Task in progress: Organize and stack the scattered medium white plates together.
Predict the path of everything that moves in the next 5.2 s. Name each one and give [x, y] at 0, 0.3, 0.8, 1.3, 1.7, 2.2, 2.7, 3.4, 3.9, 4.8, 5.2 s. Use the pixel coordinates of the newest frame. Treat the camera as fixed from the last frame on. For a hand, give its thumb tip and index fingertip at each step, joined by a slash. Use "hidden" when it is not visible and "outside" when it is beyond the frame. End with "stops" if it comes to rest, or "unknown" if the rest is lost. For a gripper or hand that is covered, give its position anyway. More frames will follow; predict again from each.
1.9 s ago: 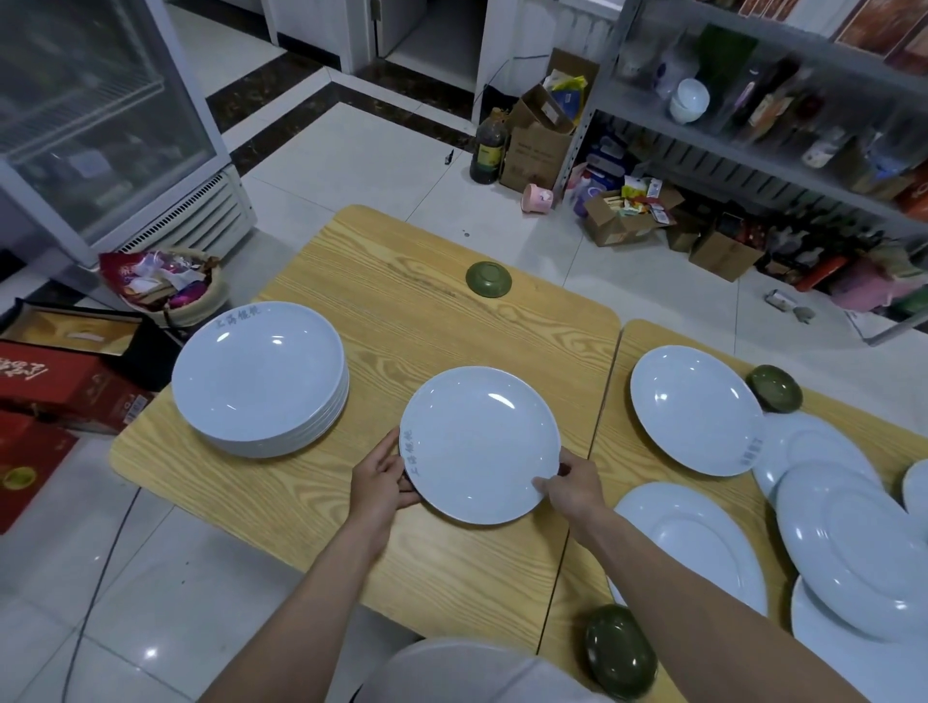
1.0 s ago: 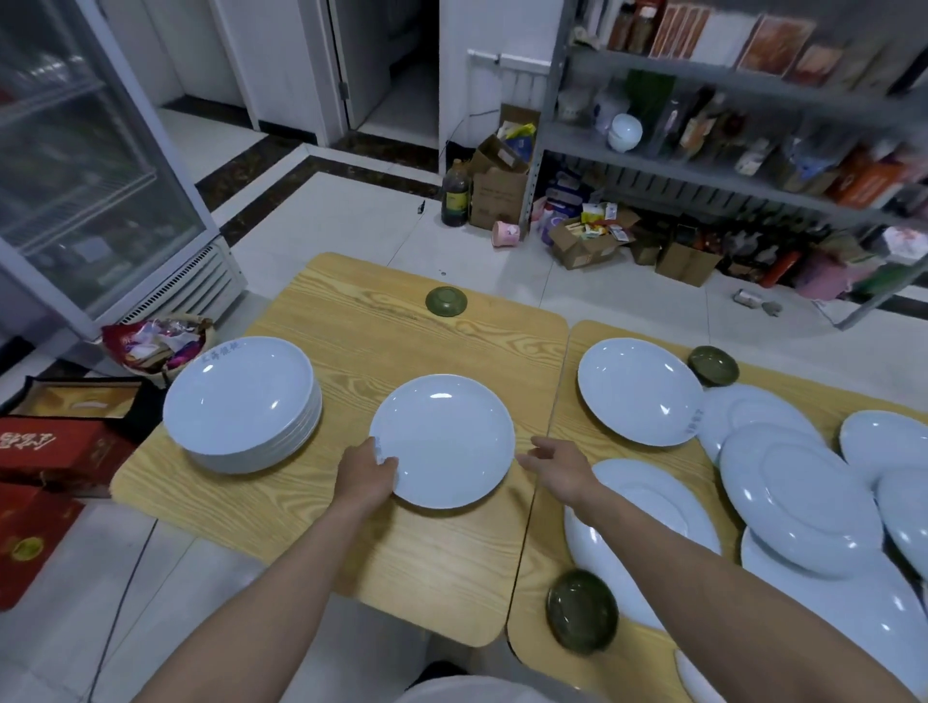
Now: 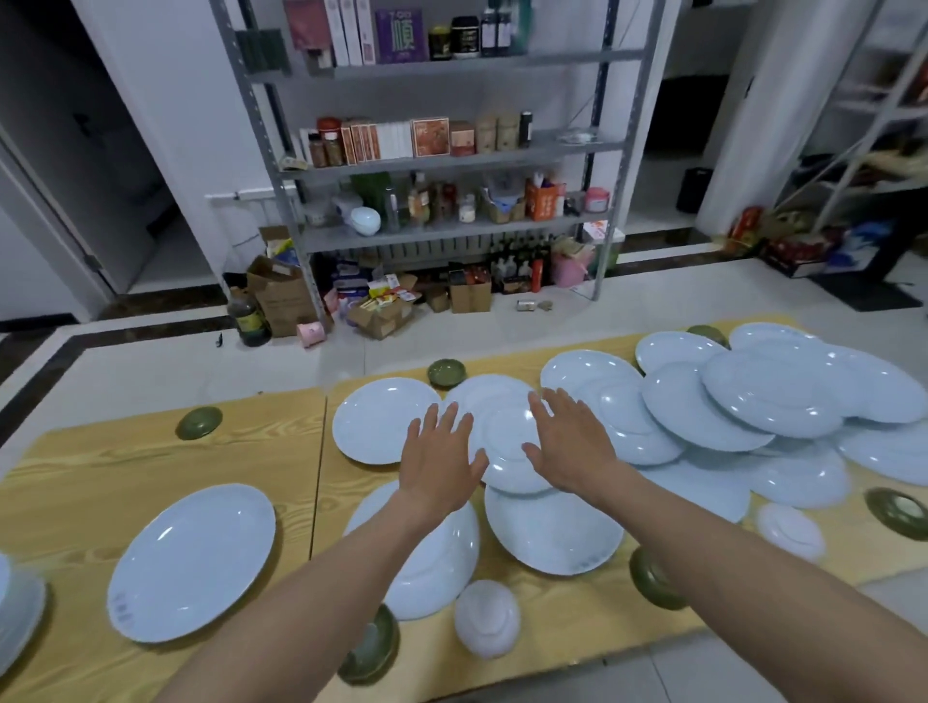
medium white plate: [510, 442] [510, 442] [524, 443] [517, 451] [512, 454] [505, 400] [508, 368] [496, 388] [479, 385] [444, 408] [438, 403]
medium white plate: [386, 420] [386, 420] [386, 420] [386, 420] [386, 420] [386, 420] [386, 420] [386, 420] [386, 420] [369, 428] [361, 430]
left hand: [482, 444]/[466, 408] [506, 425]/[493, 393] [500, 423]/[481, 408] [492, 435]/[457, 442] [490, 438]/[471, 443] [481, 401]/[461, 401] [449, 345]/[456, 364] [429, 399]/[408, 386] [389, 434]/[370, 414] [363, 457]/[342, 438] [361, 462]/[335, 434]
right hand: [523, 434]/[533, 384] [538, 419]/[550, 375] [544, 413]/[559, 405] [547, 423]/[562, 423] [542, 433]/[563, 428] [536, 369]/[563, 366] [571, 325]/[555, 360] [539, 398]/[539, 379] [515, 393]/[521, 375] [470, 414]/[475, 395] [468, 411]/[473, 390]

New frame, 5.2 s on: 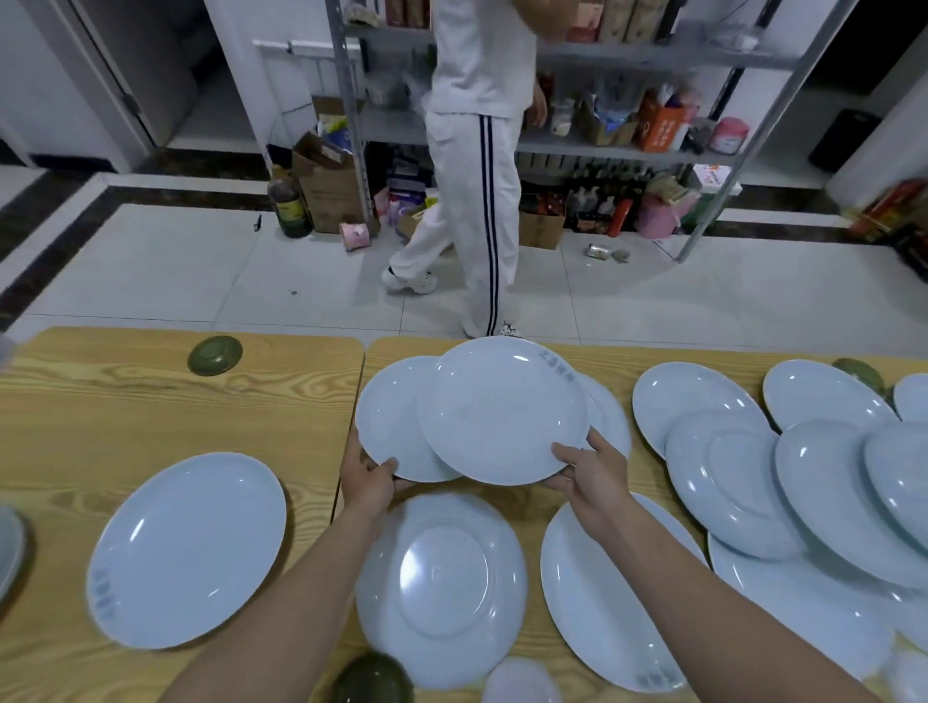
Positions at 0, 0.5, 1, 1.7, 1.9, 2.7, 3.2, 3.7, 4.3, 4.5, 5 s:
medium white plate: [503, 410] [488, 456] [405, 498] [278, 515] [269, 517] [205, 542] [207, 541] [205, 538] [197, 531] stops
medium white plate: [402, 417] [366, 465] [270, 519] [167, 558] [166, 557] [132, 565] [124, 562] hidden hidden hidden hidden
left hand: [397, 468]/[370, 421] [380, 539]/[315, 496] [260, 613]/[188, 581] [116, 651]/[53, 615] [110, 648]/[56, 610] [111, 619]/[78, 584] [108, 620]/[84, 585] [104, 630]/[89, 594] [78, 626]/[95, 596] [192, 593]/[195, 548] [585, 681]/[569, 570]
right hand: [550, 450]/[559, 417] [552, 507]/[557, 457] [467, 558]/[477, 497] [317, 577]/[347, 519] [303, 578]/[334, 522] [233, 578]/[269, 534] [245, 570]/[268, 533] [236, 576]/[270, 543] [242, 574]/[254, 574] [252, 609]/[298, 552] [666, 702]/[709, 570]

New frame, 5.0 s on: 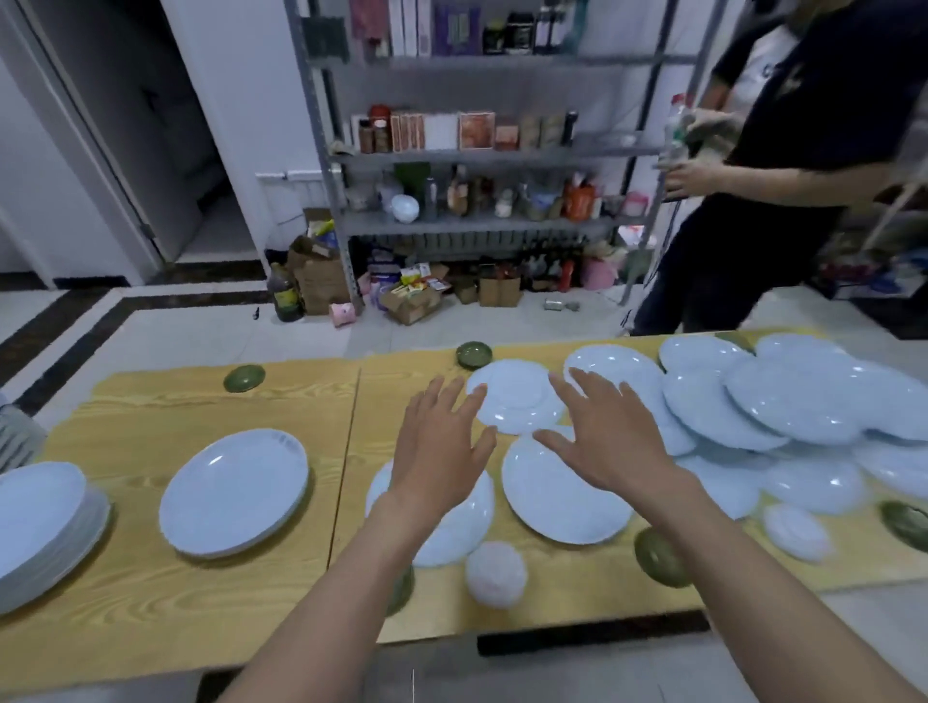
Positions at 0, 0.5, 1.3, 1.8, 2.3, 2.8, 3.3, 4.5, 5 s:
medium white plate: [795, 399] [795, 399] [795, 399] [795, 399] [796, 398] [796, 386] [845, 303] [834, 326] [822, 333]
left hand: [492, 419]/[481, 375] [727, 446]/[709, 396] [833, 374]/[807, 351] [824, 365]/[797, 339] [783, 381]/[731, 382] [774, 373]/[729, 371] [807, 301]/[793, 292] [754, 383]/[731, 357] [721, 422]/[691, 398]
right hand: [534, 421]/[552, 364] [775, 445]/[801, 387] [862, 379]/[880, 342] [859, 371]/[857, 340] [825, 382]/[830, 374] [828, 376]/[839, 357] [893, 284]/[880, 295] [878, 352]/[873, 333] [869, 358]/[866, 339]

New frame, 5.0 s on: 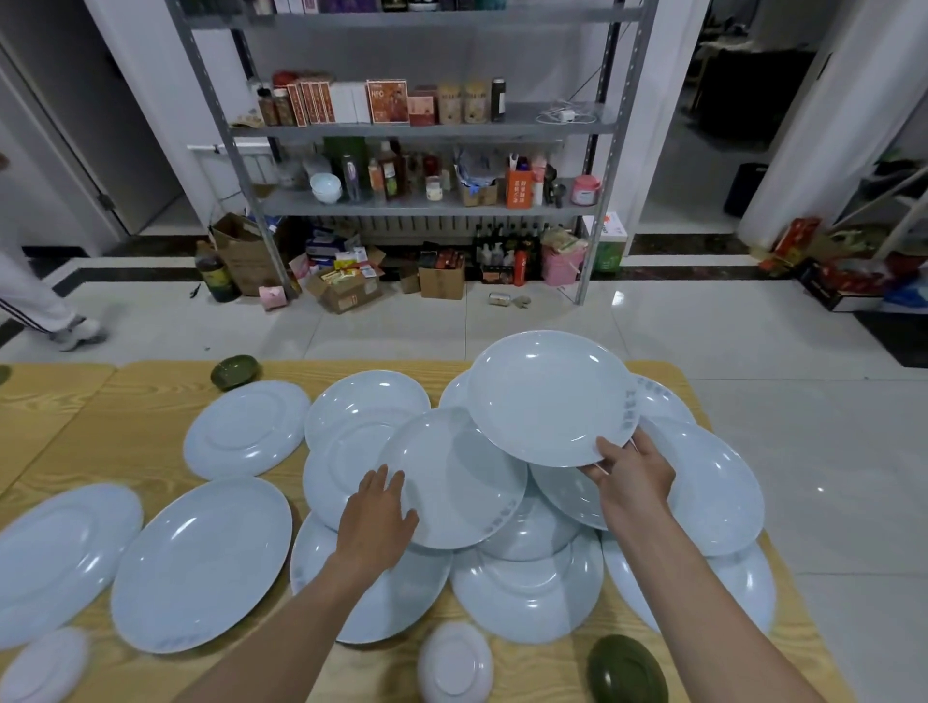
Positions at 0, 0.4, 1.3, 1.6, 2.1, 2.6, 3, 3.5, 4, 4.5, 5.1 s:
medium white plate: [552, 397] [531, 403] [491, 399] [426, 401] [192, 466] outside outside outside outside outside outside
medium white plate: [452, 478] [444, 479] [404, 471] [310, 455] outside outside outside outside outside outside outside
left hand: [414, 501]/[399, 463] [399, 501]/[382, 465] [383, 503]/[351, 472] [325, 492]/[285, 465] [31, 628]/outside outside outside outside outside outside outside
right hand: [593, 442]/[612, 411] [572, 447]/[592, 415] [539, 442]/[560, 407] [480, 441]/[496, 398] [257, 509]/[291, 452] outside outside outside outside outside outside

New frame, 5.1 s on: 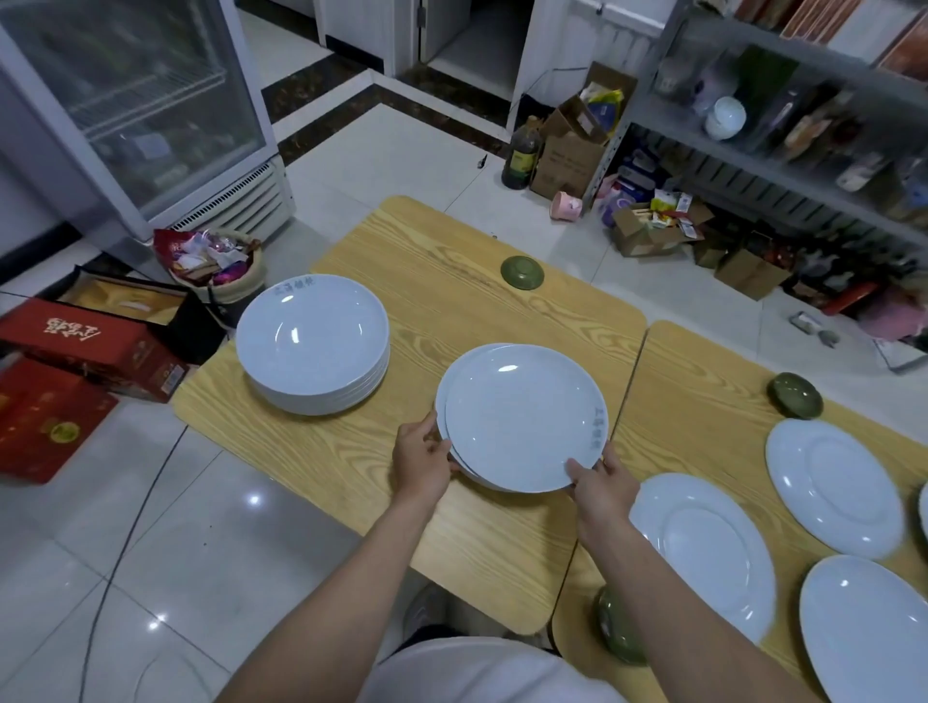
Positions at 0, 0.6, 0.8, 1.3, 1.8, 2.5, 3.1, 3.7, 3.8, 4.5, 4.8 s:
medium white plate: [525, 417] [516, 415] [514, 414] [500, 398] stops
left hand: [446, 438]/[436, 406] [442, 439]/[439, 405] [438, 438]/[441, 404] [566, 460]/[559, 422] outside outside outside outside outside outside outside
right hand: [563, 465]/[590, 432] [562, 465]/[580, 441] [555, 462]/[579, 440] [626, 504]/[633, 462] outside outside outside outside outside outside outside

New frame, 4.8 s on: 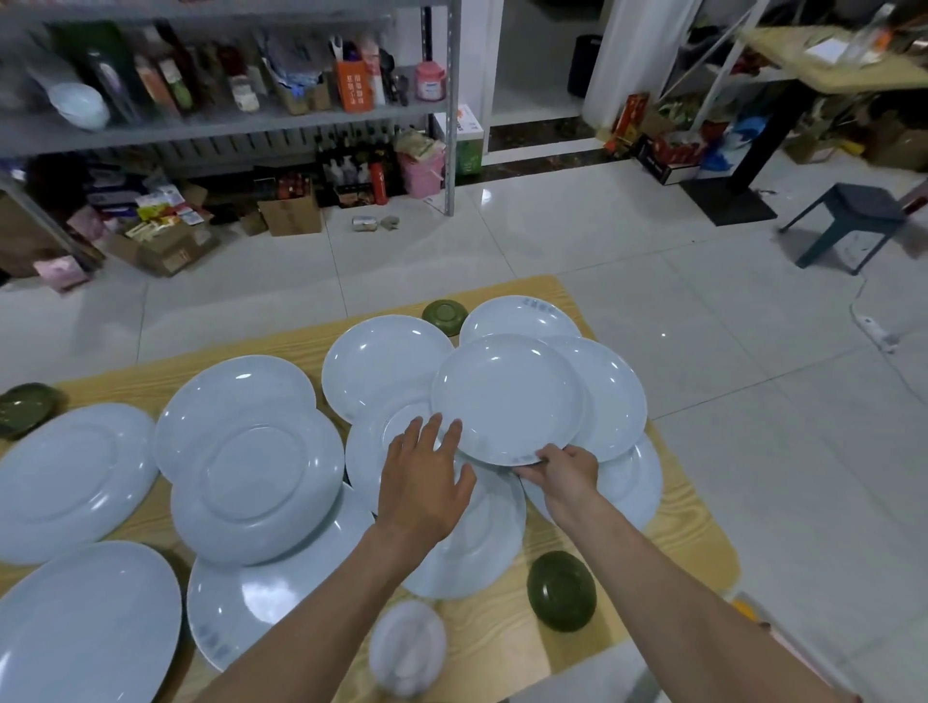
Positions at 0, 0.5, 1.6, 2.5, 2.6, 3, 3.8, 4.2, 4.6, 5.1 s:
medium white plate: [508, 399] [615, 352] [687, 374] [516, 402] [450, 437] [36, 694] outside outside outside outside
medium white plate: [606, 396] [606, 396] [557, 402] [383, 505] [315, 564] outside outside outside outside outside
left hand: [470, 459]/[455, 418] [534, 460]/[519, 412] [566, 449]/[534, 404] [411, 600]/[315, 579] [347, 667]/[237, 648] outside outside outside outside outside
right hand: [535, 459]/[528, 446] [644, 429]/[640, 406] [739, 443]/[733, 417] [606, 501]/[607, 433] [547, 551]/[550, 469] outside outside outside outside outside

